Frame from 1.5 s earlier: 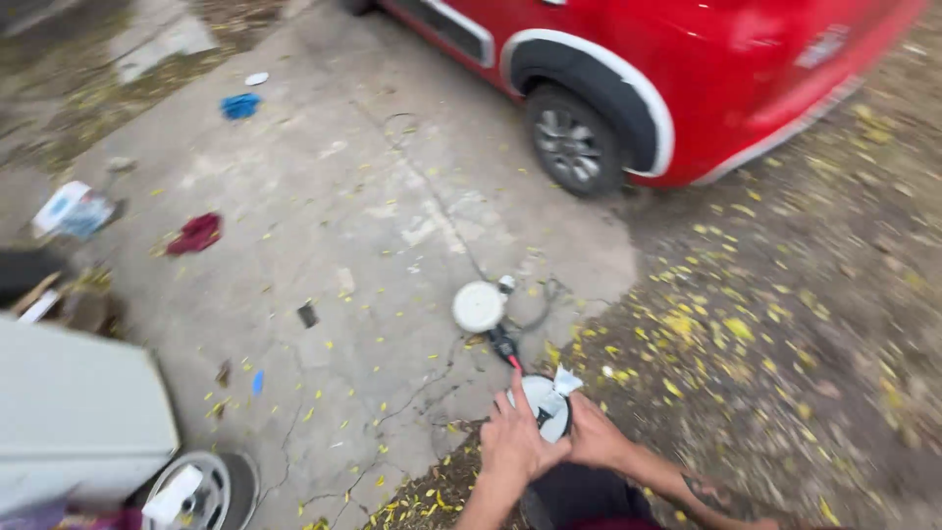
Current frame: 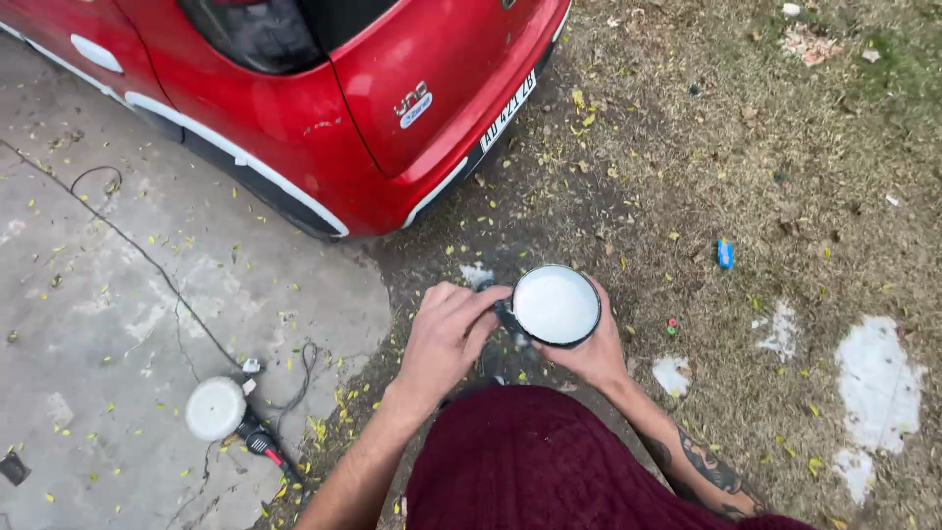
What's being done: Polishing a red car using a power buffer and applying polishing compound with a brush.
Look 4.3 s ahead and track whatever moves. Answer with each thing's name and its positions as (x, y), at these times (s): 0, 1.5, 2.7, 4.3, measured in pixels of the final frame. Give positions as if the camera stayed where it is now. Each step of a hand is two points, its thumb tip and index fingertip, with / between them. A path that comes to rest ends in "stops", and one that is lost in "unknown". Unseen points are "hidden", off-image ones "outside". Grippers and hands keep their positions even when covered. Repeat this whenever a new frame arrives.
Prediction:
cup of white polishing compound: (555, 306) outside outside outside
dark-handled brush: (496, 300) outside outside outside
left hand: (493, 321)/(504, 293) outside outside outside
right hand: (538, 347)/(588, 275) outside outside outside

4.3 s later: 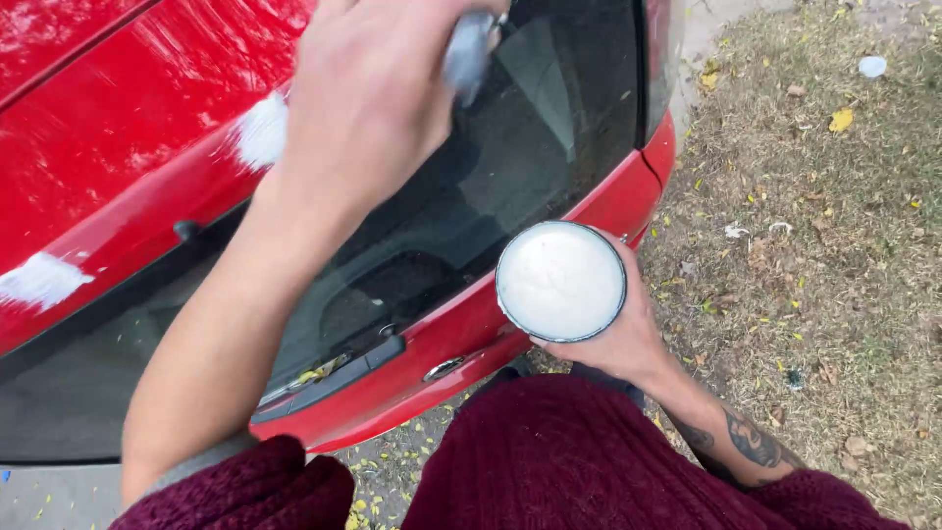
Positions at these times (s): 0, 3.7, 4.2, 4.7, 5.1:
cup of white polishing compound: (561, 283) (602, 190) (660, 145) (699, 152) (613, 268)
dark-handled brush: (468, 52) hidden hidden hidden (367, 529)
right hand: (543, 342)/(593, 231) (598, 261)/(620, 136) (636, 223)/(680, 91) (681, 231)/(695, 104) (627, 325)/(587, 207)

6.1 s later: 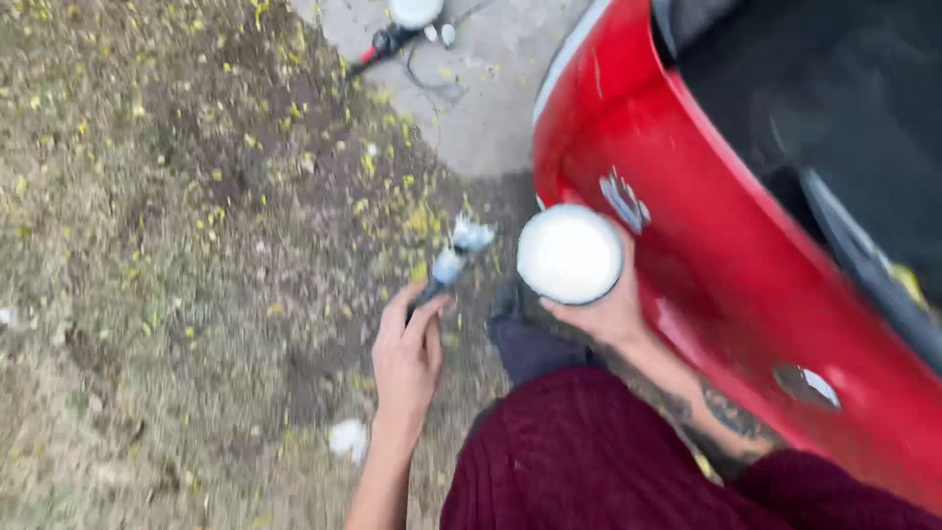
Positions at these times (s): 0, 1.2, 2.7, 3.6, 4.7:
cup of white polishing compound: (570, 255) (491, 82) (483, 88) stops
dark-handled brush: (445, 271) (497, 74) (476, 83) stops
power buffer with white pad: (395, 29) (395, 29) outside outside outside
extension cord with white socket: (468, 15) hidden outside outside outside
left hand: (436, 317)/(440, 295) (481, 85)/(489, 74) (297, 17)/(304, 14) outside outside
right hand: (548, 300)/(603, 219) (481, 106)/(513, 99) (333, 7)/(347, 13) outside outside/(14, 474)

